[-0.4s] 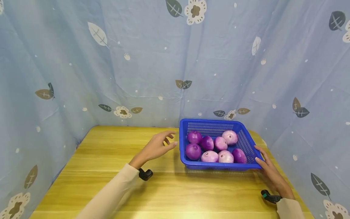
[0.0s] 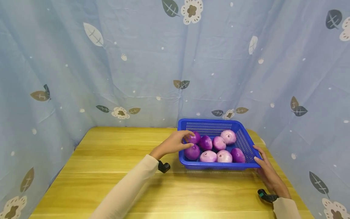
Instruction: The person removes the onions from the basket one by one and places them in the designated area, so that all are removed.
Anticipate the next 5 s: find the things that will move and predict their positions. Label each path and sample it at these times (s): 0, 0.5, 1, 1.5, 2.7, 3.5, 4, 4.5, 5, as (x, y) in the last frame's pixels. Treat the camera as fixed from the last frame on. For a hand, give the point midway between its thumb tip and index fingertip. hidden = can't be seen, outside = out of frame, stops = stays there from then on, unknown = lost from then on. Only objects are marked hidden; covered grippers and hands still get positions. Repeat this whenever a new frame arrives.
purple onion: (192, 152) (193, 151) (192, 152) (193, 152) (195, 141) (173, 134) (149, 134) (128, 136) (112, 137)
left hand: (192, 142) (195, 151) (193, 154) (194, 154) (197, 142) (175, 135) (150, 135) (128, 136) (113, 136)

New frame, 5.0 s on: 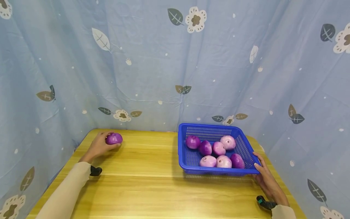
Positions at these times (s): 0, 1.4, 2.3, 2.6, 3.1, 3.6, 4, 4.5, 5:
dark purple onion: (205, 148) (205, 148) (205, 148) (205, 148) (205, 148) (205, 148) (208, 148) (210, 149) (211, 144)
left hand: (114, 139) (120, 132) (176, 129) (192, 132) (206, 138) (208, 145) (208, 148) (211, 150) (212, 146)

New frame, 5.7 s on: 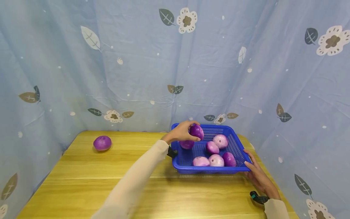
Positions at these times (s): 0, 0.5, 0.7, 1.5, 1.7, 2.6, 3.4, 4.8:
dark purple onion: (196, 132) (187, 128) (181, 126) (152, 129) (143, 133) (127, 140) stops
left hand: (199, 134) (189, 128) (182, 126) (152, 129) (144, 133) (127, 140) (127, 135) (190, 129)

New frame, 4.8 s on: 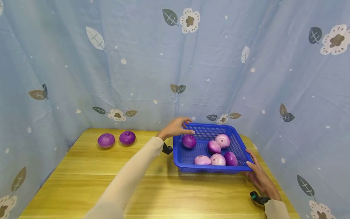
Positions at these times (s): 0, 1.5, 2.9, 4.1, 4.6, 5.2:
purple onion: (189, 141) (195, 142) (197, 144) (186, 121) (174, 119) (157, 125)
left hand: (192, 128) (195, 143) (196, 145) (186, 123) (173, 120) (157, 125)

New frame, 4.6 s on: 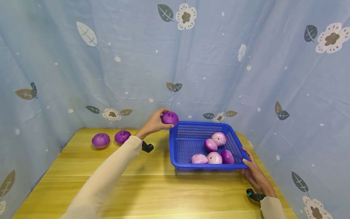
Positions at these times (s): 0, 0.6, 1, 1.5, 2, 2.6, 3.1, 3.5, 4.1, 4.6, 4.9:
purple onion: (170, 119) (154, 125) (148, 131) (143, 138) (141, 142) (139, 140) stops
left hand: (170, 119) (154, 124) (148, 131) (143, 138) (139, 141) (139, 139) (151, 133) (169, 130) (186, 130) (198, 128) (201, 130)

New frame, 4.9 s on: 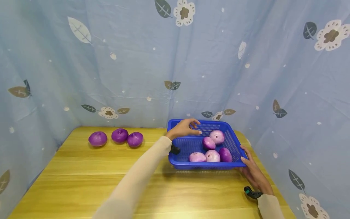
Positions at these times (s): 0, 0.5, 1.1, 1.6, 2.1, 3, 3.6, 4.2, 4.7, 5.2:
pale pink onion: (209, 143) (209, 143) (209, 143) (210, 144) (209, 143) (209, 135) (206, 129) (193, 128) (182, 129) (167, 132)
left hand: (199, 130) (205, 137) (209, 142) (208, 143) (208, 144) (210, 136) (207, 130) (193, 129) (182, 130) (167, 133)

